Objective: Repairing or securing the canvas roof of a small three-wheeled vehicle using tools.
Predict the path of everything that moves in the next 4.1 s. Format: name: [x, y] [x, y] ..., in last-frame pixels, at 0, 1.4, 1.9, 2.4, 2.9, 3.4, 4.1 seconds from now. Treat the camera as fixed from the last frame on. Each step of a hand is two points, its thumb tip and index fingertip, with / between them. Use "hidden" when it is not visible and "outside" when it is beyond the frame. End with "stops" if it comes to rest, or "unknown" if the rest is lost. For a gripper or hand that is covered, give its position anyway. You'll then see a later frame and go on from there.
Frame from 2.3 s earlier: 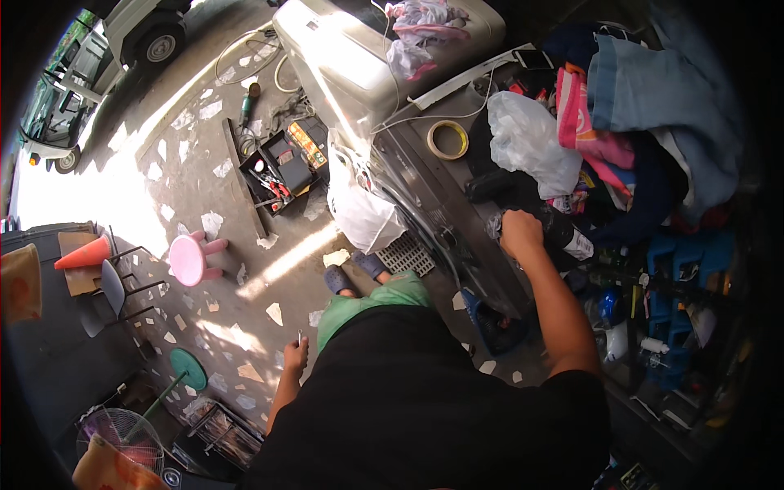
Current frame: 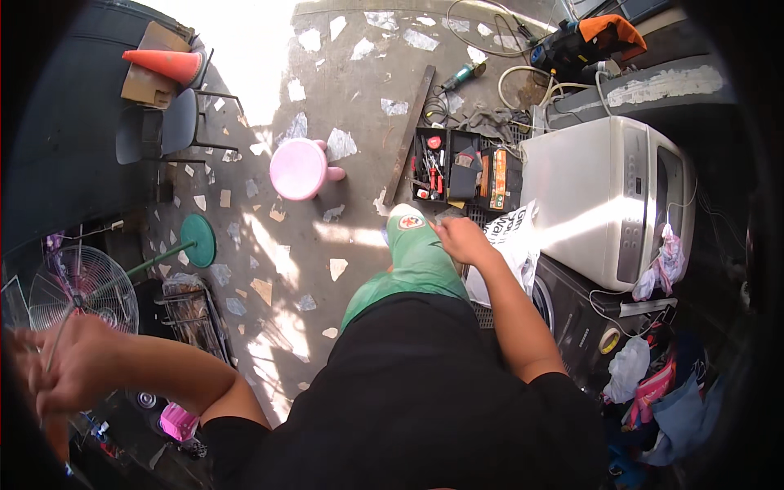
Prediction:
small silver wrench: [53, 345] [206, 35] outside outside outside hidden hidden
right hand: [437, 230]/[444, 234] outside outside outside unknown

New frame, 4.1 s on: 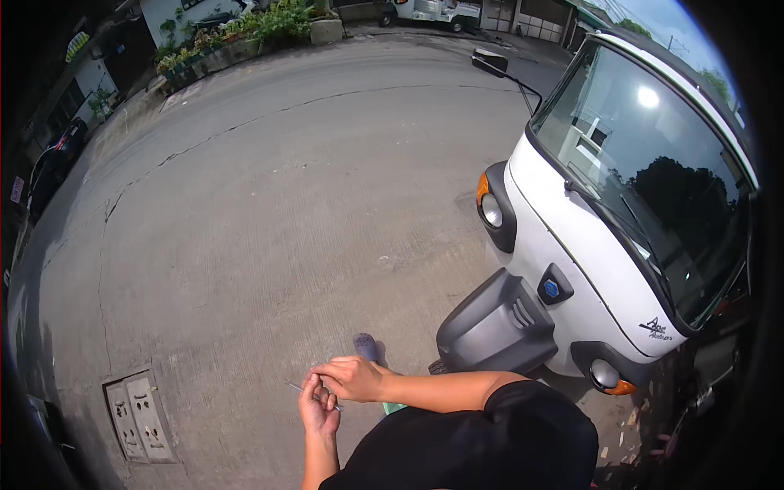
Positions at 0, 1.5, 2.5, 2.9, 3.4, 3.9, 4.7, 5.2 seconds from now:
small silver wrench: [306, 392] [317, 143] [423, 84] [494, 94] [531, 106] [531, 118] [533, 140] [540, 137]
small metal bolt: hidden hidden [424, 92] [493, 100] hidden hidden hidden hidden
left hand: [314, 376]/[316, 373] [320, 151]/[318, 152] [423, 91]/[423, 92] [492, 98]/[493, 100] [525, 105]/[527, 107] [525, 115]/[527, 117] [526, 136]/[528, 139] [536, 135]/[535, 136]
right hand: [326, 380]/[316, 370] [405, 25]/[405, 30] [457, 21]/[460, 28] [499, 85]/[503, 86] [523, 104]/[528, 104] [526, 113]/[530, 114] [530, 130]/[534, 132] [537, 133]/[539, 133]

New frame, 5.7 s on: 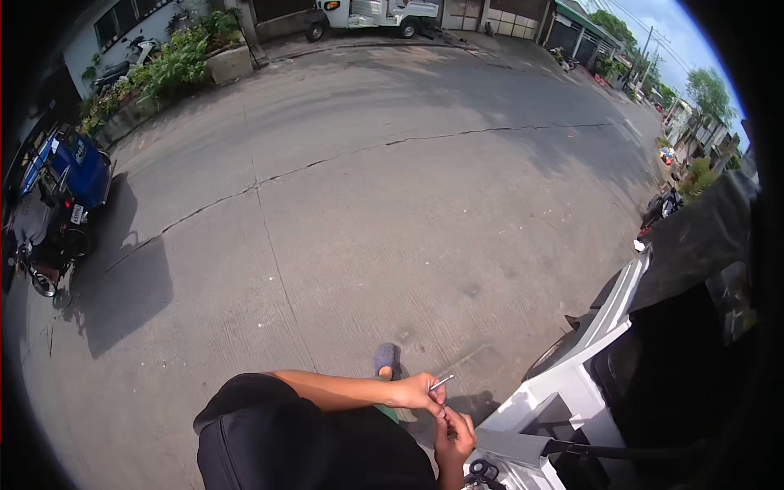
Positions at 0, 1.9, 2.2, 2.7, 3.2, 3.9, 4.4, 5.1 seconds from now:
small silver wrench: [440, 383] [239, 122] [273, 116] [288, 77] [313, 63] [338, 32] [363, 26] [392, 21]
left hand: [440, 413]/[437, 403] [250, 128]/[248, 128] [280, 117]/[277, 118] [293, 79]/[292, 79] [316, 64]/[316, 65] [341, 33]/[341, 34] [357, 45]/[355, 46] [392, 22]/[392, 22]
right hand: [440, 416]/[447, 408] [391, 149]/[391, 151] [359, 112]/[361, 114] [357, 79]/[357, 82] [371, 57]/[371, 59] outside [386, 7]/[386, 9] [404, 8]/[405, 10]

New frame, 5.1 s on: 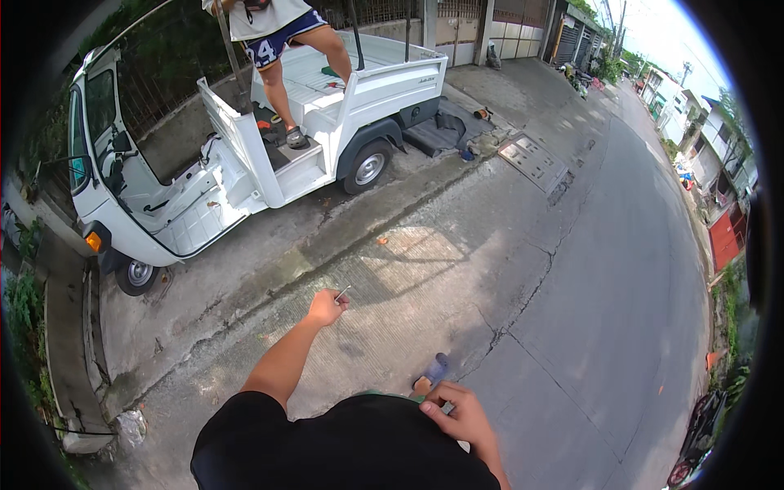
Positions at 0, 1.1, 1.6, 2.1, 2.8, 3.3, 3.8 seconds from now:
small silver wrench: [341, 294] [453, 156] [462, 220] [467, 295] [448, 317] [353, 412] [256, 483]
left hand: [345, 306]/[344, 300] [458, 163]/[455, 162] [449, 254]/[440, 260] [470, 287]/[467, 291] [445, 310]/[446, 313] [434, 369]/[435, 369] [260, 474]/[262, 475]
right hand: [420, 409]/[425, 408] [541, 252]/[541, 257] [526, 160]/[524, 163] [464, 181]/[468, 185] [406, 239]/[408, 239] [279, 321]/[283, 320] [234, 306]/[239, 306]

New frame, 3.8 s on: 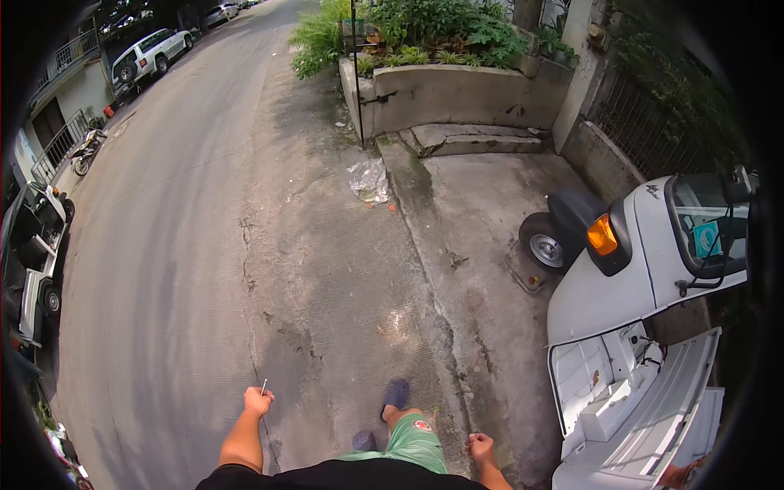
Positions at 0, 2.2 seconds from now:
left hand: [273, 398]/[272, 398] [501, 126]/[500, 127]
right hand: [470, 434]/[468, 437] [618, 91]/[615, 103]

